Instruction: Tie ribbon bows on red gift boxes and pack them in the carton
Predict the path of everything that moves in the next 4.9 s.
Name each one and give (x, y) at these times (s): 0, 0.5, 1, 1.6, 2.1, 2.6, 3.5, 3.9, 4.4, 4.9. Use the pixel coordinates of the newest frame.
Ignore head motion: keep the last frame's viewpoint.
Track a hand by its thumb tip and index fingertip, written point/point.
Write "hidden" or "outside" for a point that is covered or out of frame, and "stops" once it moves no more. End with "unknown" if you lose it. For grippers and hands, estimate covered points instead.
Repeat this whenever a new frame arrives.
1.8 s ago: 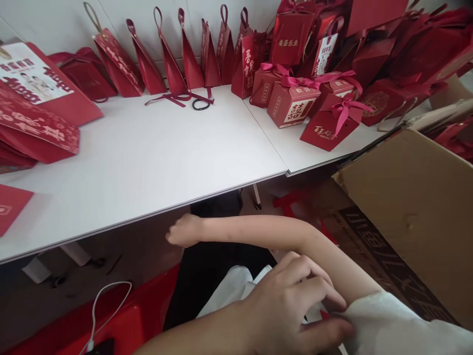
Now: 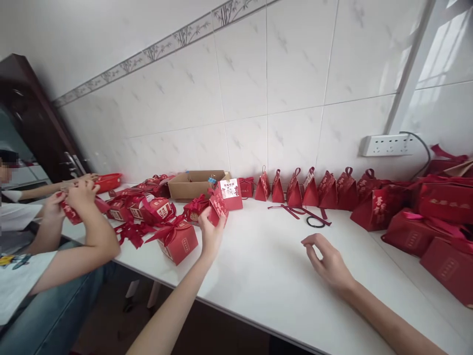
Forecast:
triangular red gift box with gold characters and loop handle: (217, 208) (243, 212) (298, 243) (298, 244) (300, 251) stops
left hand: (221, 216)/(211, 208) (239, 198)/(239, 198) (295, 222)/(293, 224) (294, 219)/(297, 217) (303, 215)/(302, 221) stops
right hand: (310, 244)/(304, 246) (317, 237)/(312, 238) (297, 217)/(294, 200) (306, 202)/(305, 204) (307, 231)/(309, 205) (308, 231)/(310, 218) (310, 230)/(312, 222) (310, 229)/(312, 223) (311, 228)/(311, 223) (310, 227)/(311, 228)

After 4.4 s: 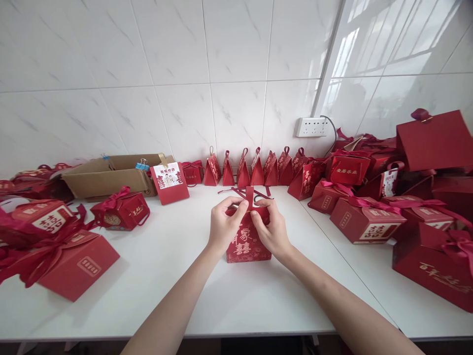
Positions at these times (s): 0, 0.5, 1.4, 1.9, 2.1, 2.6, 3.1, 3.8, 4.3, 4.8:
left hand: (246, 201)/(248, 206) (247, 201)/(248, 206) (249, 214)/(244, 213) (246, 210)/(245, 215) (246, 212)/(245, 215) (246, 210)/(245, 214) (250, 213)/(250, 215) (251, 213)/(249, 218) stops
right hand: (255, 211)/(255, 206) (254, 211)/(255, 212) (253, 210)/(255, 214) (254, 209)/(258, 216) (253, 210)/(257, 217) (253, 210)/(256, 217) (254, 207)/(255, 207) (255, 210)/(253, 209) stops

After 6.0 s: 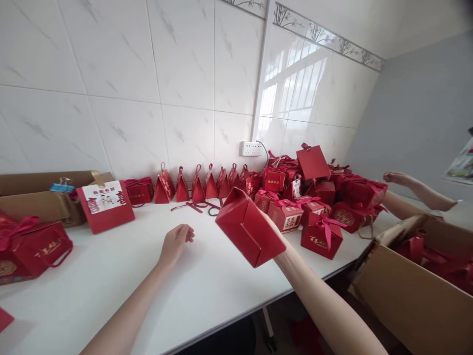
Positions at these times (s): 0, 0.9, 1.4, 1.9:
triangular red gift box with gold characters and loop handle: (250, 228) (254, 248) (272, 279) (302, 333)
left hand: (190, 226)/(192, 235) outside outside outside/(236, 330)
right hand: (252, 201)/(239, 215) (263, 225)/(246, 238) unknown

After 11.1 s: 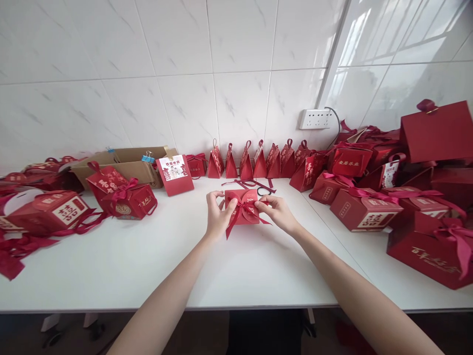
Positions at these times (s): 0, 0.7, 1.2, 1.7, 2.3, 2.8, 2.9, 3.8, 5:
left hand: (235, 199)/(223, 197) (232, 197)/(227, 202) (230, 197)/(223, 207) (226, 197)/(223, 205) (222, 198)/(221, 206) unknown
right hand: (254, 202)/(260, 211) (257, 200)/(259, 212) (258, 199)/(261, 211) (258, 198)/(262, 209) (259, 195)/(255, 205) (248, 210)/(252, 200) (246, 211)/(250, 199) (234, 235)/(238, 247) (233, 249)/(236, 262)

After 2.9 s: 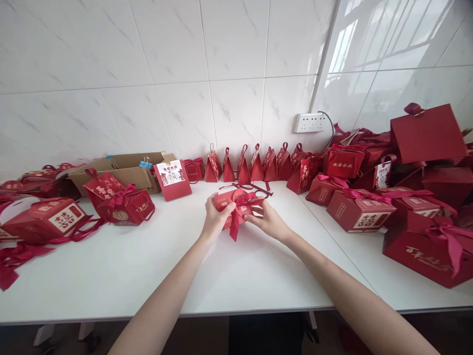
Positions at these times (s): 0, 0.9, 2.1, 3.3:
left hand: (232, 201)/(218, 195) (240, 208)/(225, 199) stops
right hand: (243, 215)/(246, 203) (231, 239)/(235, 251) (230, 253)/(233, 266) (255, 228)/(264, 233)

